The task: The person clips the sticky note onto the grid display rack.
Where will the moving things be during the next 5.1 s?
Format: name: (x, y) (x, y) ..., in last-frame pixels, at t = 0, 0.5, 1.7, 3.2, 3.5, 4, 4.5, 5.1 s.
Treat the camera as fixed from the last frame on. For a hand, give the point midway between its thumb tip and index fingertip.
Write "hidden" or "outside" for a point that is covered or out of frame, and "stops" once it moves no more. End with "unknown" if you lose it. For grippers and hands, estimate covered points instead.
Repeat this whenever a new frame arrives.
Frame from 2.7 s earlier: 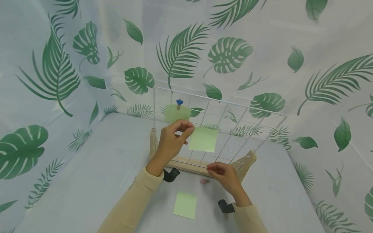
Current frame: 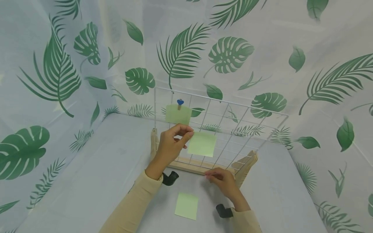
light green sticky note: (202, 144) (202, 143) (203, 141) (208, 134) (209, 133) (210, 130) (212, 128) (212, 127)
pink heart wooden clip: (207, 176) (211, 170) (221, 159) (228, 143) (229, 139) (231, 132) (231, 125) (225, 119)
left hand: (199, 132) (199, 131) (201, 129) (206, 121) (206, 119) (208, 117) (209, 116) (211, 115)
right hand: (212, 175) (215, 169) (228, 157) (235, 144) (237, 139) (238, 129) (239, 124) (235, 117)

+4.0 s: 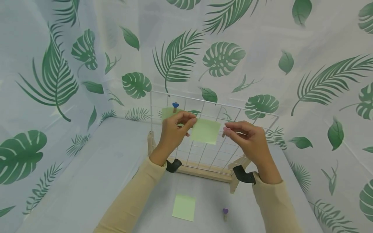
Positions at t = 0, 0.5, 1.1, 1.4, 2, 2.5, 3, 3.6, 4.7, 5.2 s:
pink heart wooden clip: (224, 132) (225, 126) (219, 120) (217, 116) (210, 114) stops
left hand: (202, 119) (203, 117) (205, 116) (204, 115) (204, 115) (203, 117) (201, 127) (199, 141) (196, 159) (193, 167)
right hand: (232, 130) (232, 124) (228, 118) (227, 115) (217, 112) (226, 112) (226, 124) (229, 142) (229, 164) (228, 173)

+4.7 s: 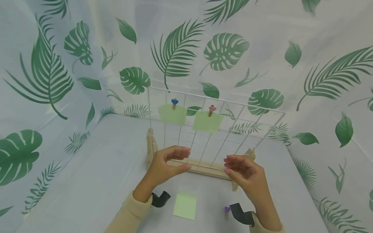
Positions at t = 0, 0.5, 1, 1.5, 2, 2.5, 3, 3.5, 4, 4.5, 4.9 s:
purple heart wooden clip: (227, 212) (227, 212) (227, 212) (227, 212) (227, 212) (227, 212) (227, 212) (226, 211) (229, 207) (226, 198) (227, 197)
left hand: (197, 158) (194, 166) (192, 173) (190, 178) (189, 183) (188, 185) (186, 189) (184, 193) (185, 193) stops
right hand: (231, 164) (230, 172) (231, 180) (232, 186) (233, 192) (232, 195) (234, 201) (232, 206) (235, 204) (232, 197) (232, 195)

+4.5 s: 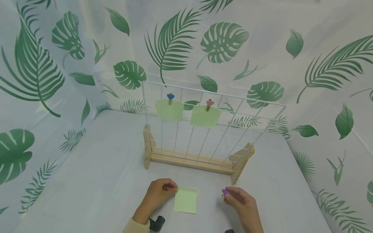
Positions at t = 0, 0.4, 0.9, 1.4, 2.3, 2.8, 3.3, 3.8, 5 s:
light green sticky note: (185, 201) (188, 200) (192, 193) (194, 188) (201, 178) (205, 173) (208, 171) (213, 166) (225, 153)
purple heart wooden clip: (224, 194) (226, 193) (229, 187) (234, 184) (242, 174) (243, 170) (250, 165) (255, 157) (257, 147)
left hand: (184, 189) (186, 188) (189, 181) (192, 176) (199, 164) (204, 158) (207, 157) (212, 152) (224, 139)
right hand: (231, 192) (231, 190) (236, 184) (241, 180) (247, 172) (249, 167) (255, 162) (259, 154) (261, 143)

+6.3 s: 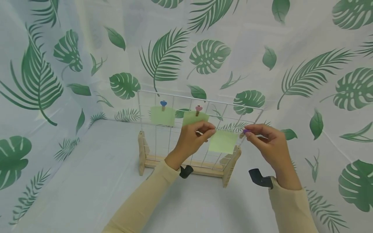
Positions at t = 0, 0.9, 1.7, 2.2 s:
light green sticky note: (223, 142) (228, 136) (228, 129) (228, 128)
purple heart wooden clip: (244, 133) (244, 124) (239, 118) (235, 117)
left hand: (221, 130) (226, 125) (227, 119) (227, 117)
right hand: (251, 131) (252, 122) (248, 117) (245, 115)

